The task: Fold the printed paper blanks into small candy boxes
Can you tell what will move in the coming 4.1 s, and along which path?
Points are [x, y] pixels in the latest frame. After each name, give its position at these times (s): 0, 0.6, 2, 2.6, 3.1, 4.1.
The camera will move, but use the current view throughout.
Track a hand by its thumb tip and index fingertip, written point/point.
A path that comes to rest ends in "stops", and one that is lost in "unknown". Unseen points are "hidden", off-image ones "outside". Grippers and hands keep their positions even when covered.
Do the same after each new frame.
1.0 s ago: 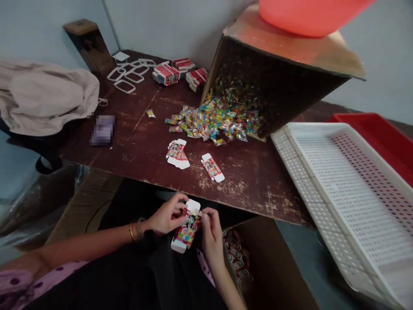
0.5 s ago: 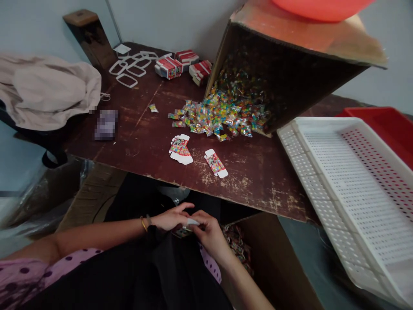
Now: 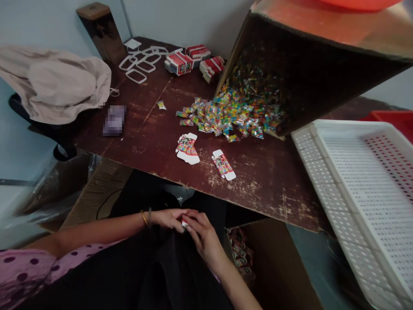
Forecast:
printed candy box blank: [185, 225] [185, 226] [187, 188] [190, 192] [193, 194] hidden
left hand: [186, 230]/[200, 217] [189, 232]/[195, 226] [193, 191]/[195, 185] [199, 192]/[201, 191] [197, 187]/[202, 193] [208, 198]/[210, 198]
right hand: [189, 225]/[182, 216] [193, 220]/[188, 214] [225, 210]/[223, 201] [203, 189]/[198, 182] [197, 193]/[194, 185] [225, 176]/[231, 166]

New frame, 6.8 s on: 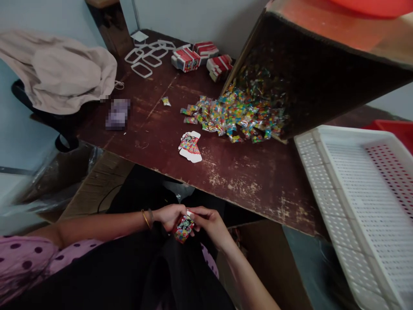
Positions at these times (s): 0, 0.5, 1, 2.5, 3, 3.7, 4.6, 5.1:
printed candy box blank: [184, 227] [185, 224] [169, 205] [188, 186] hidden hidden hidden hidden
stack of printed box blanks: [190, 146] [190, 146] [190, 146] [190, 146] [190, 145] [216, 168] [231, 174] [231, 174]
left hand: [186, 215]/[197, 223] [188, 217]/[198, 209] [171, 207]/[172, 200] [196, 186]/[203, 185] [197, 167]/[200, 156] [205, 185]/[207, 166] [208, 212]/[205, 208] [202, 206]/[203, 189]
right hand: [191, 214]/[187, 214] [199, 207]/[192, 200] [213, 174]/[221, 159] [200, 182]/[194, 177] [242, 224]/[237, 219] [226, 167]/[229, 169] [205, 199]/[205, 201] [213, 203]/[213, 203]

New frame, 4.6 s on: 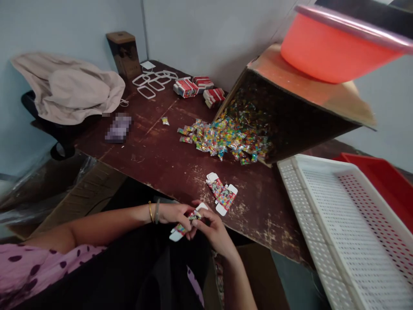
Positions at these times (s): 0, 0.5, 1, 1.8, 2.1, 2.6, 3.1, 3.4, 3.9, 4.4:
printed candy box blank: [188, 222] [189, 229] [173, 248] [160, 244] [153, 238] [173, 198] [176, 200] [176, 202] [191, 231] hidden
left hand: [196, 232]/[194, 227] [191, 225]/[193, 207] [179, 237]/[182, 229] [167, 242]/[182, 227] [158, 235]/[163, 226] [175, 204]/[179, 196] [179, 185]/[185, 200] [182, 196]/[187, 201] [197, 230]/[203, 225] [195, 216]/[198, 217]
right hand: [194, 218]/[194, 220] [201, 223]/[202, 223] [183, 245]/[181, 239] [170, 240]/[161, 235] [210, 160]/[212, 159] [194, 190]/[191, 192] [189, 193]/[187, 189] [185, 199]/[180, 192] [206, 230]/[200, 220] [217, 218]/[215, 207]

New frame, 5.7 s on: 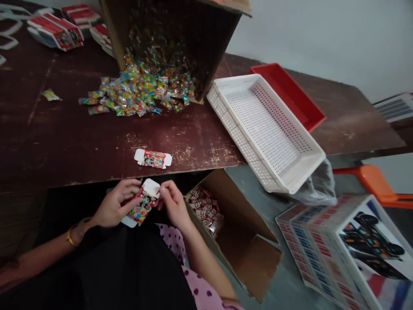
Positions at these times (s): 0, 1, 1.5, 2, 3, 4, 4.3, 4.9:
printed candy box blank: [142, 204] [117, 225] [119, 224] [100, 231] [98, 184] [96, 186] [113, 193] hidden
left hand: [143, 198]/[139, 184] [121, 213]/[132, 206] [118, 229]/[125, 227] [104, 228]/[108, 219] [107, 183]/[116, 173] [100, 176]/[115, 176] [114, 185]/[126, 182] [131, 190]/[142, 185]
right hand: [157, 191]/[159, 191] [117, 209]/[113, 215] [119, 213]/[114, 213] [118, 127]/[113, 124] [103, 166]/[105, 167] [105, 172]/[97, 170] [123, 180]/[112, 174] [149, 158]/[148, 146]

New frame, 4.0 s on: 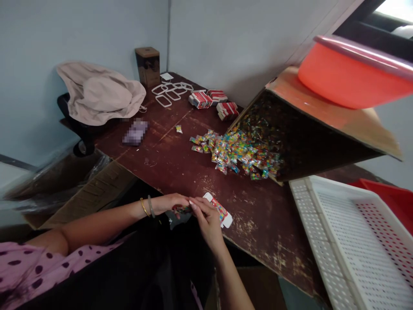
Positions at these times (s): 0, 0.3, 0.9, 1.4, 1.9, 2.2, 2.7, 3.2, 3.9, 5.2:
stack of printed box blanks: [219, 211] [219, 211] [211, 197] [213, 193] [213, 196] stops
printed candy box blank: [182, 209] [189, 224] hidden hidden hidden hidden hidden hidden hidden hidden
printed candy box blank: hidden hidden hidden [192, 214] [194, 225] [193, 237] [171, 252] [166, 252] [158, 190] [179, 210]
left hand: [189, 205]/[194, 209] [196, 221]/[198, 220] [200, 233]/[203, 230] [204, 224]/[202, 221] [204, 231]/[195, 230] [195, 231]/[199, 218] [182, 240]/[187, 231] [169, 246]/[184, 228] [162, 196]/[167, 190] [183, 196]/[185, 213]
right hand: [195, 204]/[189, 198] [200, 219]/[196, 208] [215, 206]/[218, 194] [198, 221]/[198, 210] [204, 222]/[204, 221] [211, 229]/[209, 232] [181, 241]/[178, 246] [174, 242]/[167, 234] [173, 196]/[174, 185] [193, 205]/[189, 202]

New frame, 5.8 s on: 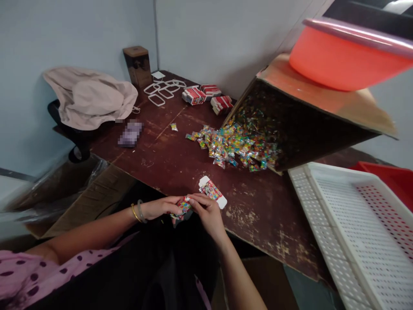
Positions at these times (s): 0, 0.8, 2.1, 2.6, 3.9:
stack of printed box blanks: [212, 191] [210, 189] [198, 189] [204, 188] [209, 194]
printed candy box blank: hidden hidden [192, 206] [199, 205] [186, 232]
left hand: [185, 208]/[192, 207] [197, 215]/[199, 216] [201, 204]/[202, 203] [200, 195]/[203, 189] [183, 229]/[189, 208]
right hand: [189, 201]/[185, 197] [211, 195]/[215, 185] [200, 198]/[198, 189] [209, 199]/[208, 197] [190, 231]/[193, 216]

